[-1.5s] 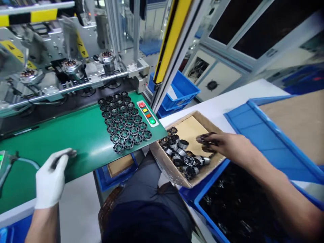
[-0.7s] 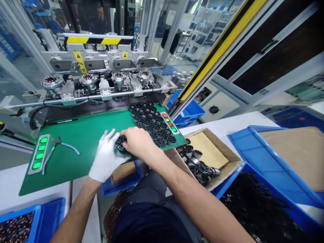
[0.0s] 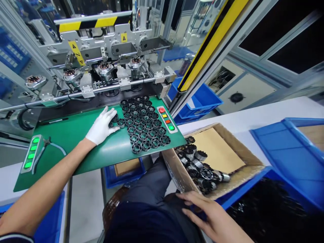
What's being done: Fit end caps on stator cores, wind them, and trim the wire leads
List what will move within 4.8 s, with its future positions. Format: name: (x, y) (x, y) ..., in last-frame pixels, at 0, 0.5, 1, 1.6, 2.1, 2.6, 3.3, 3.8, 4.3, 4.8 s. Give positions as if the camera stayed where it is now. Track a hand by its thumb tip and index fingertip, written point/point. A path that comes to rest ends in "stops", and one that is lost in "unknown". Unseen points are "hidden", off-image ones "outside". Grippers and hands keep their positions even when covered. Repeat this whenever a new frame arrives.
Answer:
bunch of black-capped stator cores: (116, 123) (121, 118) (119, 110) (117, 108) (110, 110) hidden hidden hidden hidden hidden
bunch of black-capped stator cores: hidden hidden hidden hidden hidden hidden (233, 170) (231, 155) (228, 160) (235, 162)
left hand: (120, 128)/(117, 112) (122, 121)/(118, 110) (119, 116)/(119, 103) (120, 116)/(115, 102) (110, 118)/(103, 106) (189, 165)/(210, 158) (220, 150)/(212, 146) (214, 155)/(212, 149) (229, 175)/(222, 167) (235, 168)/(228, 157)
right hand: (182, 206)/(174, 197) (184, 207)/(174, 196) (181, 207)/(173, 195) (180, 209)/(171, 196) (185, 213)/(177, 198) (236, 181)/(227, 172) (224, 175)/(220, 166) (228, 159)/(227, 152) (229, 176)/(225, 167) (231, 169)/(233, 163)

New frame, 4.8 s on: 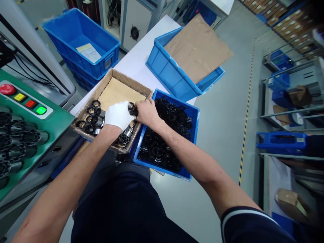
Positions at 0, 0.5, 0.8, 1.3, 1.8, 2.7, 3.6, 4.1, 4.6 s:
bunch of black-capped stator cores: (133, 109) (130, 109) (126, 107) (120, 104) (117, 107) outside hidden hidden hidden
left hand: (132, 114)/(126, 108) (124, 99)/(120, 93) (118, 103)/(118, 94) (132, 150)/(137, 139) outside outside unknown
right hand: (135, 115)/(135, 109) (135, 114)/(130, 102) (130, 112)/(127, 99) (127, 105)/(119, 107) (119, 110)/(116, 114) outside (121, 123)/(117, 113) (118, 117)/(118, 114) (128, 121)/(116, 110)

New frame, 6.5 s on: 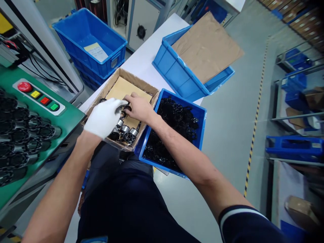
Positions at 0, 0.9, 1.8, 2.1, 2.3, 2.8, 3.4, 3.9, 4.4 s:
bunch of black-capped stator cores: (125, 109) hidden outside hidden hidden hidden hidden hidden hidden
bunch of black-capped stator cores: hidden hidden hidden (115, 141) (127, 137) (135, 110) (128, 120) (128, 115) (117, 121)
left hand: (117, 111)/(125, 105) outside unknown

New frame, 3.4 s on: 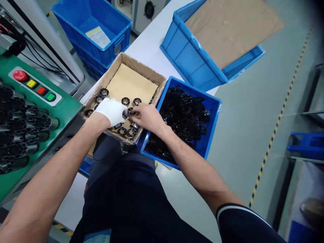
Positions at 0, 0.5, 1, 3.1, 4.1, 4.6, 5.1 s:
bunch of black-capped stator cores: (130, 111) (129, 106) (116, 112) hidden hidden hidden hidden
bunch of black-capped stator cores: hidden hidden (118, 139) (132, 130) (126, 128) (129, 127) outside
left hand: (123, 118)/(122, 114) (123, 125)/(122, 121) unknown
right hand: (133, 115)/(132, 114) (135, 108)/(125, 107) (118, 115)/(116, 118) (129, 134)/(127, 126) (132, 128)/(124, 128) (129, 131)/(126, 134) outside

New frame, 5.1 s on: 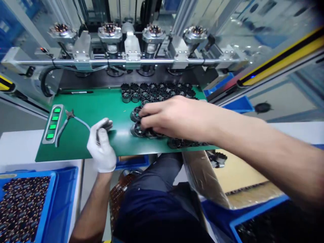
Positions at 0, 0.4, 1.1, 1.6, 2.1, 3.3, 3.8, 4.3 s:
bunch of black-capped stator cores: (142, 123) (130, 110) hidden hidden hidden hidden hidden hidden
bunch of black-capped stator cores: hidden hidden (233, 151) (248, 154) (236, 160) (235, 159) (230, 145) (271, 165)
left hand: (101, 127)/(106, 120) (111, 131)/(114, 124) unknown
right hand: (152, 123)/(147, 133) (138, 112)/(131, 117) (241, 146)/(238, 143) (243, 158)/(243, 157) (229, 163)/(230, 164) (250, 164)/(232, 155) (239, 154)/(227, 151) (286, 176)/(263, 172)

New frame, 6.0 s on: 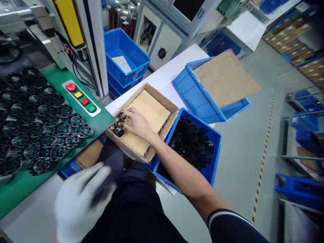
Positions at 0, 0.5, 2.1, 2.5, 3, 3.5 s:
bunch of black-capped stator cores: (120, 123) (127, 120) (124, 128) (104, 164) (26, 210) (23, 202)
left hand: (111, 171)/(109, 161) (120, 130)/(118, 131) outside outside outside outside
right hand: (123, 123)/(121, 118) (132, 119)/(128, 116) (121, 132)/(122, 124) (114, 169)/(104, 171) (23, 219)/(37, 215) (20, 211)/(36, 207)

